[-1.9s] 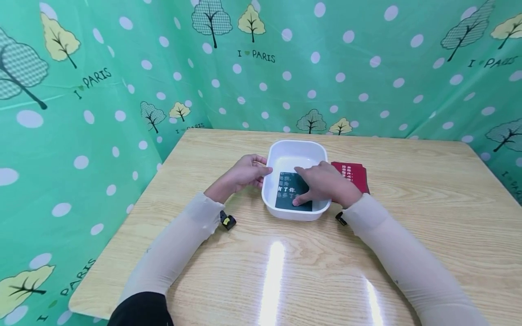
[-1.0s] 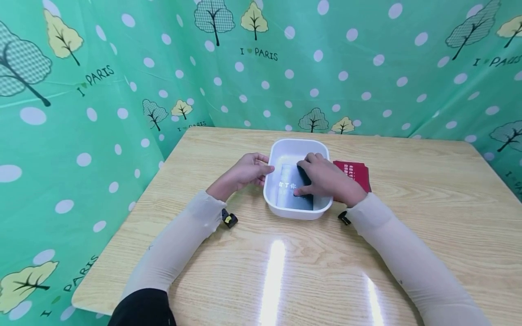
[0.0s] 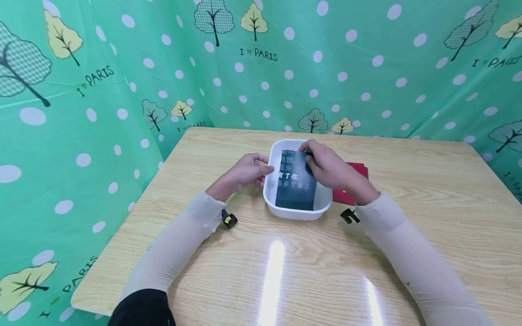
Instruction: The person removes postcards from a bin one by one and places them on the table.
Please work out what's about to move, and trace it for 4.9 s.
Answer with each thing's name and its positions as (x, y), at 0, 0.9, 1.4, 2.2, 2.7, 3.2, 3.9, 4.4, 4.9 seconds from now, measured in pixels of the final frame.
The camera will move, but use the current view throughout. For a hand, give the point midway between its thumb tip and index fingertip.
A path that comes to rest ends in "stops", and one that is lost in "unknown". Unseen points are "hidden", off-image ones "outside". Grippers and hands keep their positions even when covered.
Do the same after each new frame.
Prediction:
dark teal postcard with 有了你 text: (297, 179) (330, 142) (357, 135) (360, 161) (356, 179) (352, 181) stops
right hand: (300, 155) (348, 115) (380, 107) (373, 136) (360, 156) (354, 161) (350, 165) stops

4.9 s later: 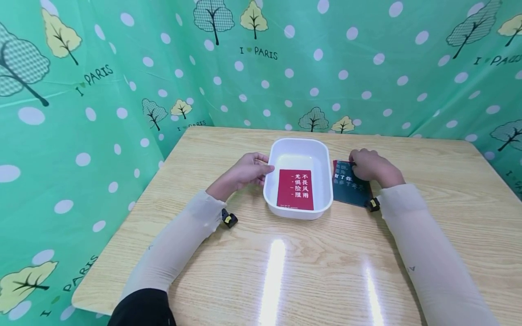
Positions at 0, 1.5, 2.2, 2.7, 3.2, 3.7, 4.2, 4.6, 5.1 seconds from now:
right hand: (350, 164) (294, 175) (294, 185) (296, 187) (297, 188) (295, 185) (294, 176) (296, 166) (302, 159)

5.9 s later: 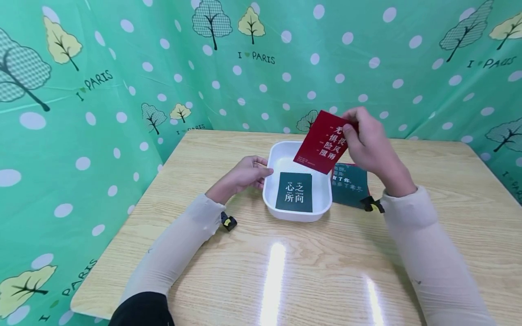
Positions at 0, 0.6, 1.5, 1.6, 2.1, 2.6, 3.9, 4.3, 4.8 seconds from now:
red postcard with 不畏风雨 text: (325, 142) (367, 134) (357, 165) (356, 167) (351, 176) (349, 180) stops
right hand: (341, 121) (389, 108) (368, 141) (366, 145) (357, 160) (352, 167) (336, 146) (317, 150) (297, 166)

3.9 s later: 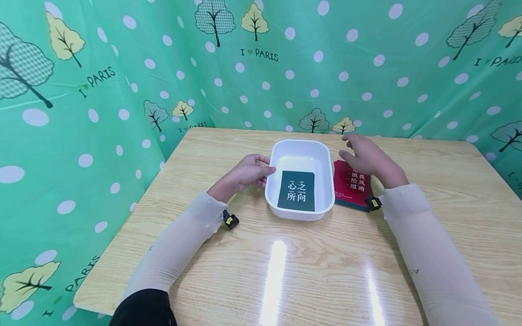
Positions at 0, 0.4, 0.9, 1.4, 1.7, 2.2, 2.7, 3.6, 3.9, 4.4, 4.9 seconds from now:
right hand: (340, 145) (320, 149) (300, 165) (296, 176) (296, 181) (296, 185) (297, 187) (296, 186) (296, 187) (296, 186) (293, 183)

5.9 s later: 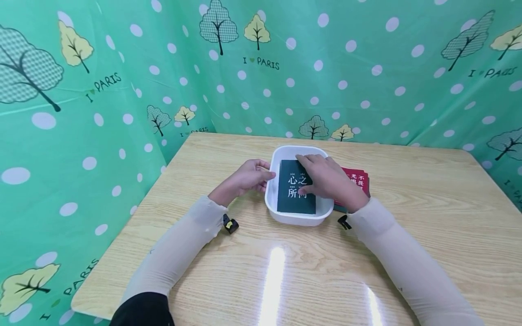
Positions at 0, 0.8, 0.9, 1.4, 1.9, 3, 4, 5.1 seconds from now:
dark green postcard with 心之所向 text: (297, 187) (300, 183) (301, 180) (317, 159) (344, 141) (359, 170) (352, 184) (352, 189)
right hand: (296, 176) (300, 162) (303, 159) (324, 138) (362, 117) (368, 142) (353, 166) (349, 161)

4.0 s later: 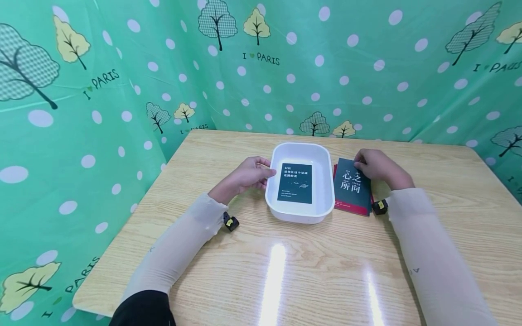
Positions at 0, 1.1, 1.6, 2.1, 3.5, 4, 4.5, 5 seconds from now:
dark green postcard with small white text: (295, 183) (295, 183) (295, 183) (295, 183) (294, 190) stops
right hand: (354, 164) (350, 158) (327, 153) (303, 170) (296, 205) (292, 192) stops

